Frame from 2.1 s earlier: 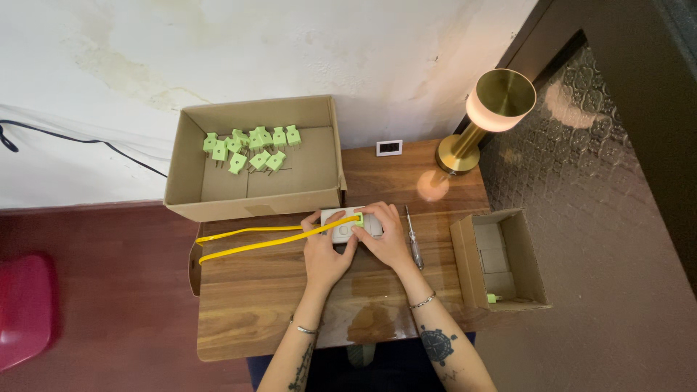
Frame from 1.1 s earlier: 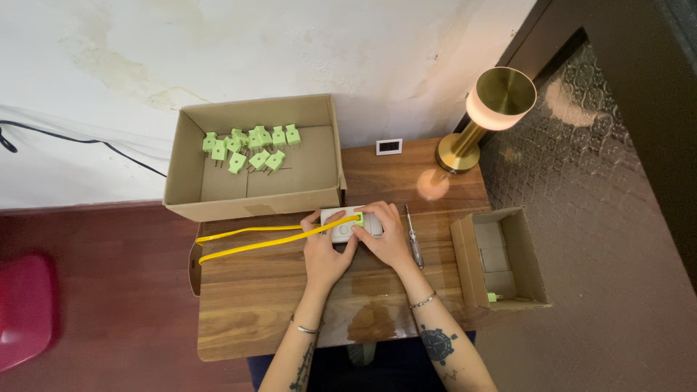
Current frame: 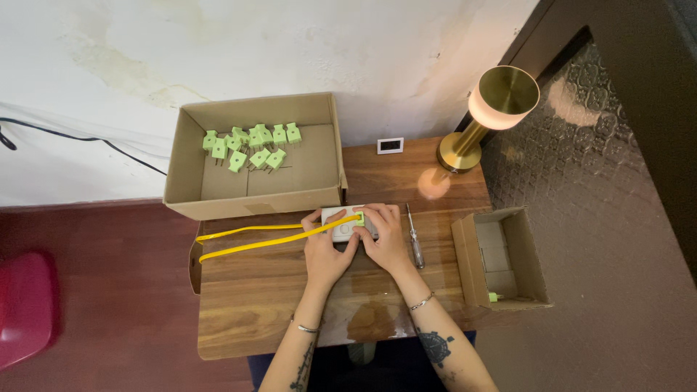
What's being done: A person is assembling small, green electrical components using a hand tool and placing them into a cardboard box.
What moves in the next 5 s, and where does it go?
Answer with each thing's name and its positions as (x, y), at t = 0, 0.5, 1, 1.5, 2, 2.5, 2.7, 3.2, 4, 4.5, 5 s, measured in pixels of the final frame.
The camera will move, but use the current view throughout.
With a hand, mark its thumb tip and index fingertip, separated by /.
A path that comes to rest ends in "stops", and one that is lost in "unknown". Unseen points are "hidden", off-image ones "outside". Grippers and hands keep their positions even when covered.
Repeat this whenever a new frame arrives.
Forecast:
green plug on a yellow cable: (360, 219) (360, 219) (360, 219) (361, 221) (362, 226) (369, 244) (373, 254) (374, 259) (381, 255) stops
clear-handled screwdriver: (415, 238) (415, 238) (415, 238) (415, 238) (415, 238) (415, 238) (415, 238) (415, 238) (414, 240) (409, 240) (399, 248)
left hand: (355, 234)/(342, 209) (357, 232)/(343, 209) (358, 232)/(343, 208) (356, 233)/(342, 209) (350, 232)/(330, 208) (352, 276)/(344, 267) (365, 283)/(363, 279) (369, 265)/(371, 252) (380, 264)/(376, 249) stops
right hand: (349, 226)/(353, 210) (350, 224)/(354, 210) (351, 225)/(356, 210) (353, 223)/(354, 210) (354, 230)/(353, 216) (360, 251)/(363, 236) (367, 261)/(370, 250) (378, 267)/(373, 257) (407, 247)/(418, 245) (407, 250)/(412, 248) (394, 248)/(397, 244)

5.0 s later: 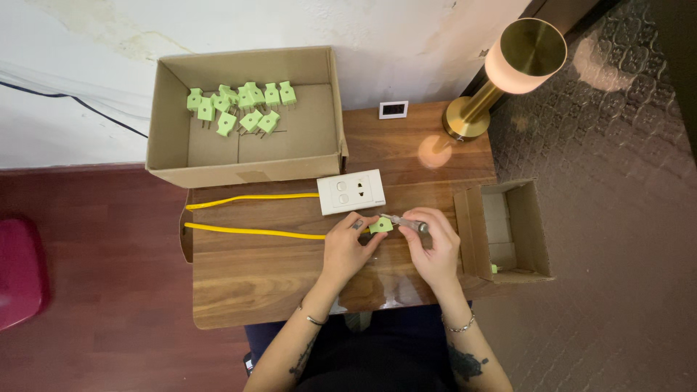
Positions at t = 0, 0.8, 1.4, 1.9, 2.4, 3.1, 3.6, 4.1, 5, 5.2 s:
clear-handled screwdriver: (406, 223) (402, 220) (400, 218) (395, 211) (392, 209) (404, 211) (395, 218) (397, 216) (393, 222) (391, 219)
right hand: (398, 221)/(402, 217) (394, 219)/(397, 215) (379, 218)/(390, 206) (376, 212)/(390, 210) (374, 214)/(380, 208) (382, 215)/(394, 210) (383, 220)/(380, 216) (376, 224)/(386, 198) (371, 228)/(376, 213) (375, 226)/(379, 218)

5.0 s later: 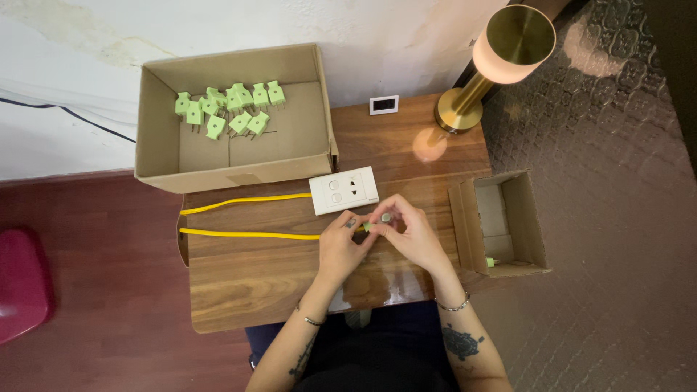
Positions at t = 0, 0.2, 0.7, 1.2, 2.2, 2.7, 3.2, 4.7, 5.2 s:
right hand: (365, 225)/(370, 210) (369, 223)/(373, 215) (369, 224)/(371, 195) (384, 211)/(366, 204) (374, 225)/(369, 200) (381, 216)/(366, 202) (370, 224)/(372, 215) (367, 231)/(373, 208) (375, 220)/(366, 211)

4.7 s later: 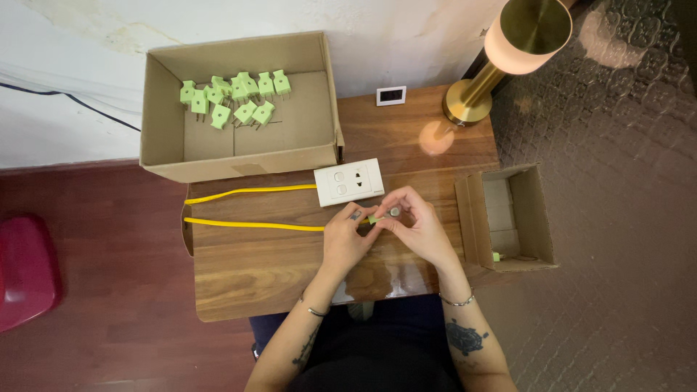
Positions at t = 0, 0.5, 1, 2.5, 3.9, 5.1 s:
clear-handled screwdriver: (391, 212) (388, 209) (391, 212) (388, 205) (422, 194) (411, 193)
right hand: (372, 222)/(378, 199) (380, 212)/(371, 202) (370, 219)/(377, 206) (379, 215)/(377, 187) (418, 205)/(422, 202) unknown

